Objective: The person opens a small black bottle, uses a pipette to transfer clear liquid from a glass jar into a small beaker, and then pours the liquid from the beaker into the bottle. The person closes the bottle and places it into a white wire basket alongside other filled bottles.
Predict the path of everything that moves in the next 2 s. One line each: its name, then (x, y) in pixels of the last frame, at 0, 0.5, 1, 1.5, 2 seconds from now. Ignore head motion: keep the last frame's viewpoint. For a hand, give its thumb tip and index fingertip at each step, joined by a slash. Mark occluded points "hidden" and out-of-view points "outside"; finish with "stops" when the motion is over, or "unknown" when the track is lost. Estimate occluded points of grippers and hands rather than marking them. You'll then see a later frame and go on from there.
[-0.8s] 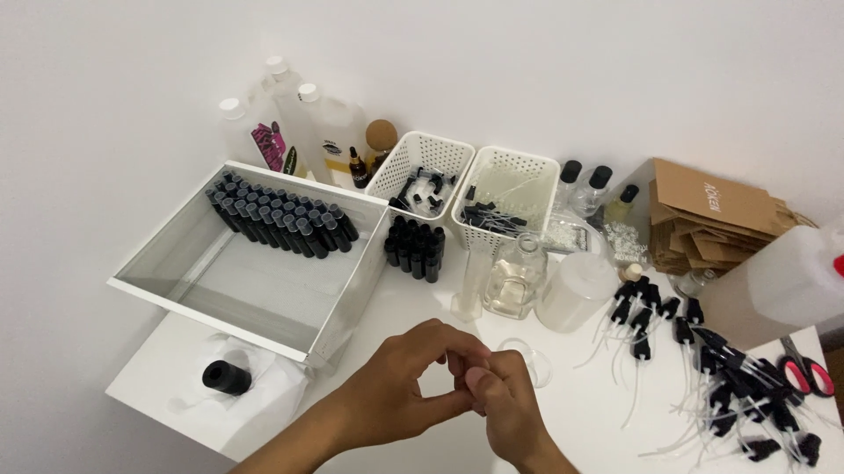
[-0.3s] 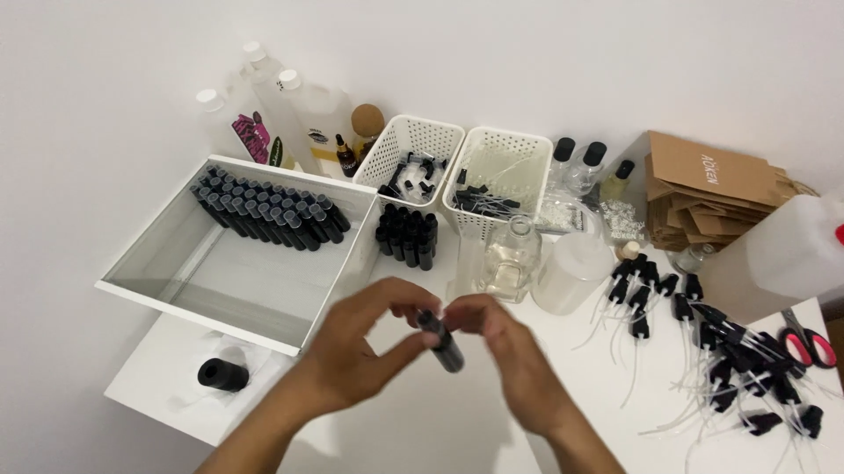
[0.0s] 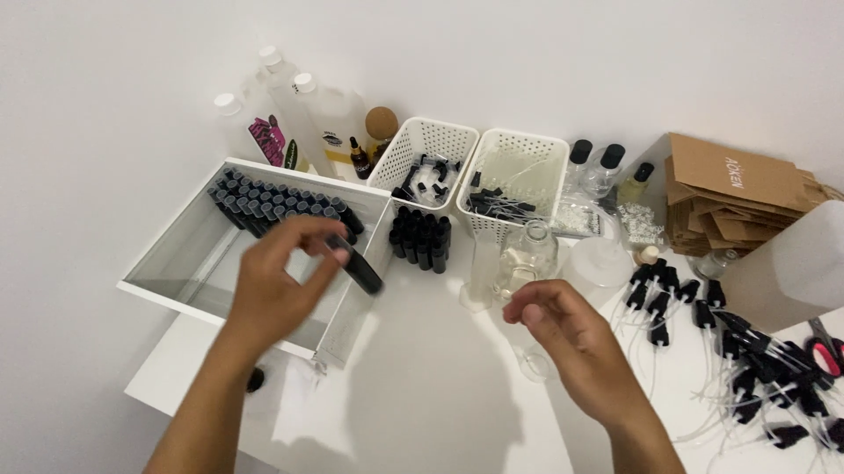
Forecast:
small black bottle: (355, 265) (322, 236) (335, 243) (335, 240) (331, 238)
left hand: (344, 252)/(344, 232) (314, 230)/(317, 215) (325, 233)/(331, 221) stops
right hand: (530, 309)/(515, 306) (544, 303)/(534, 297) (562, 301)/(552, 293) (561, 299)/(554, 292) (552, 298)/(545, 292)

